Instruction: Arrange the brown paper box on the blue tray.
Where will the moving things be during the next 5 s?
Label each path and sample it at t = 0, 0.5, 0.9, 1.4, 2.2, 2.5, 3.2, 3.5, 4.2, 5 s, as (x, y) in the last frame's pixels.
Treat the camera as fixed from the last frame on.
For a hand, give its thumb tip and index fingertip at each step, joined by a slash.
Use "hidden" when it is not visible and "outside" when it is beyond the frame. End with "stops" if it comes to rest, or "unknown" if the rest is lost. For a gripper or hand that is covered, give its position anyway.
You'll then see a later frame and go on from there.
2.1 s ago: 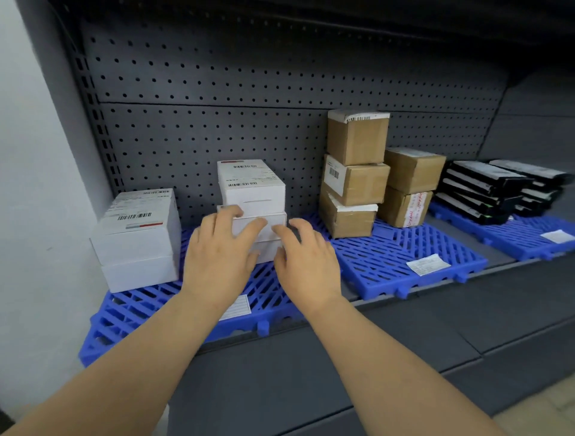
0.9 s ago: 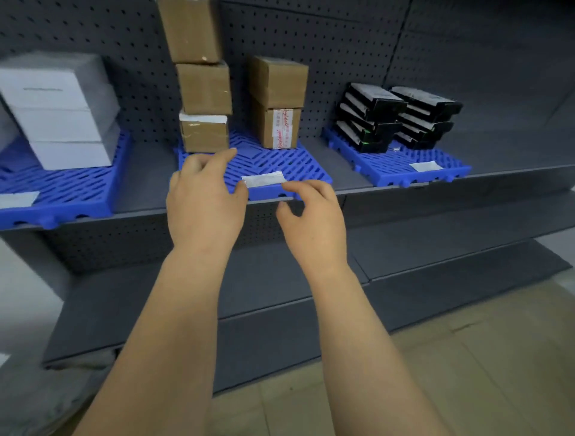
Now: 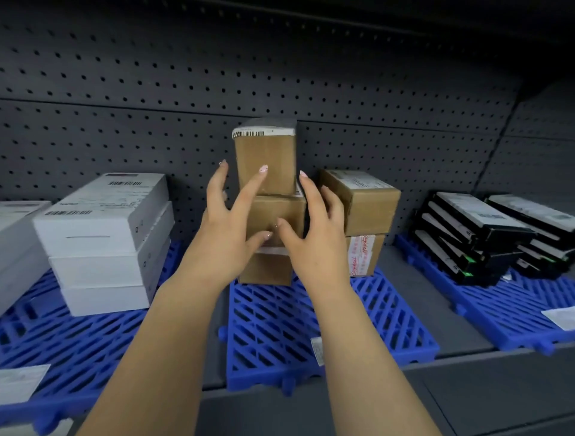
stack of three brown cardboard boxes: (270, 205) (276, 204) (268, 205) (267, 206) (244, 207) stops
stack of two brown cardboard boxes: (362, 223) (362, 223) (362, 223) (362, 223) (362, 223) (362, 223) (362, 223) (363, 225) (354, 222) (376, 225)
left hand: (270, 233)/(266, 164) (264, 224)/(268, 175) (250, 218)/(238, 162) (254, 216)/(236, 168) (250, 227)/(250, 194) (351, 246)/(355, 215) (368, 268)/(374, 227) (358, 256)/(384, 203) (353, 252)/(369, 206) (362, 263)/(388, 215)
right hand: (279, 217)/(302, 169) (270, 227)/(287, 180) (266, 231)/(302, 170) (262, 233)/(284, 174) (300, 228)/(307, 191) (396, 249)/(396, 220) (400, 268)/(404, 225) (384, 251)/(390, 201) (367, 254)/(370, 211) (390, 258)/(395, 216)

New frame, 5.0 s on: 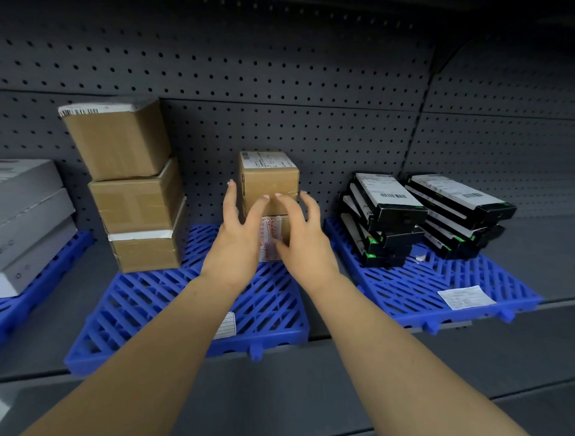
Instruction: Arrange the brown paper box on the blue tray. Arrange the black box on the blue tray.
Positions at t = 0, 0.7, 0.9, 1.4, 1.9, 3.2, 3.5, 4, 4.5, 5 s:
stack of two brown cardboard boxes: (270, 207) (253, 207) stops
left hand: (251, 245)/(265, 195) (373, 264)/(379, 224) (424, 280)/(429, 240) (401, 258)/(403, 228) (391, 251)/(392, 223) (384, 241)/(391, 201) (388, 248)/(383, 198) (379, 249)/(377, 202) (377, 249)/(377, 202) (375, 237)/(374, 203)
right hand: (277, 240)/(278, 195) (419, 259)/(410, 227) (474, 277)/(467, 244) (449, 265)/(440, 231) (419, 243)/(418, 223) (407, 245)/(409, 219) (399, 251)/(426, 204) (394, 251)/(411, 202) (394, 251)/(410, 204) (396, 241)/(408, 204)

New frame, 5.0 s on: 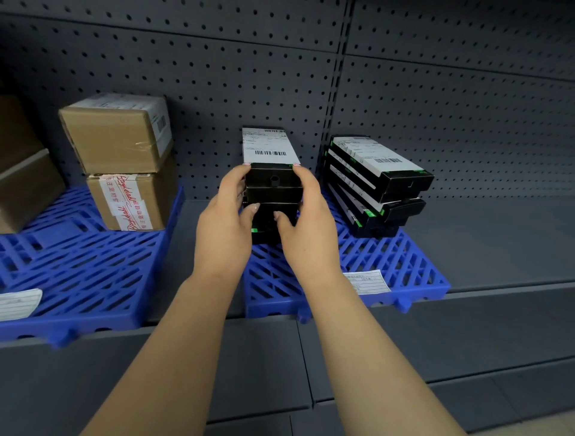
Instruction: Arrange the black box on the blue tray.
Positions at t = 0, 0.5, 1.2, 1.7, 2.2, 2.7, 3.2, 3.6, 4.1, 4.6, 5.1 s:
stack of black boxes with white labels: (377, 186) (377, 186) (377, 186) (377, 186) (377, 186) (378, 188) (375, 188) (379, 190) (392, 189) stops
left hand: (252, 205)/(246, 162) (251, 196)/(238, 149) (289, 213)/(299, 183) (397, 236)/(408, 194) (401, 215)/(400, 173) (393, 225)/(403, 176) (374, 217)/(393, 169) (381, 217)/(393, 166) (395, 215)/(407, 160) (384, 222)/(370, 194) (260, 249)/(236, 190)
right hand: (281, 212)/(294, 167) (283, 196)/(297, 154) (331, 218)/(328, 182) (458, 254)/(454, 220) (425, 228)/(439, 201) (404, 217)/(426, 176) (401, 213)/(422, 171) (405, 218)/(427, 173) (414, 218)/(438, 170) (439, 228)/(434, 205) (333, 234)/(344, 184)

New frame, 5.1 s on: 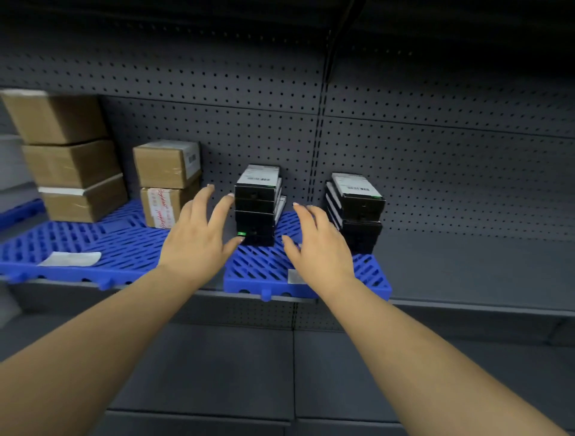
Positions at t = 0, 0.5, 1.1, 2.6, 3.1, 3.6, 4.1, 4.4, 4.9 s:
left hand: (236, 239)/(224, 197) (239, 239)/(241, 190) (243, 240)/(244, 196) (245, 214)/(243, 182) (246, 233)/(233, 175) (250, 213)/(237, 169) (248, 208)/(237, 165) (247, 236)/(242, 184) (247, 238)/(240, 187)
right hand: (286, 231)/(298, 199) (260, 232)/(282, 194) (258, 234)/(282, 198) (263, 226)/(275, 206) (261, 233)/(273, 206) (264, 229)/(275, 190) (262, 223)/(281, 179) (264, 227)/(261, 185) (264, 236)/(259, 188)

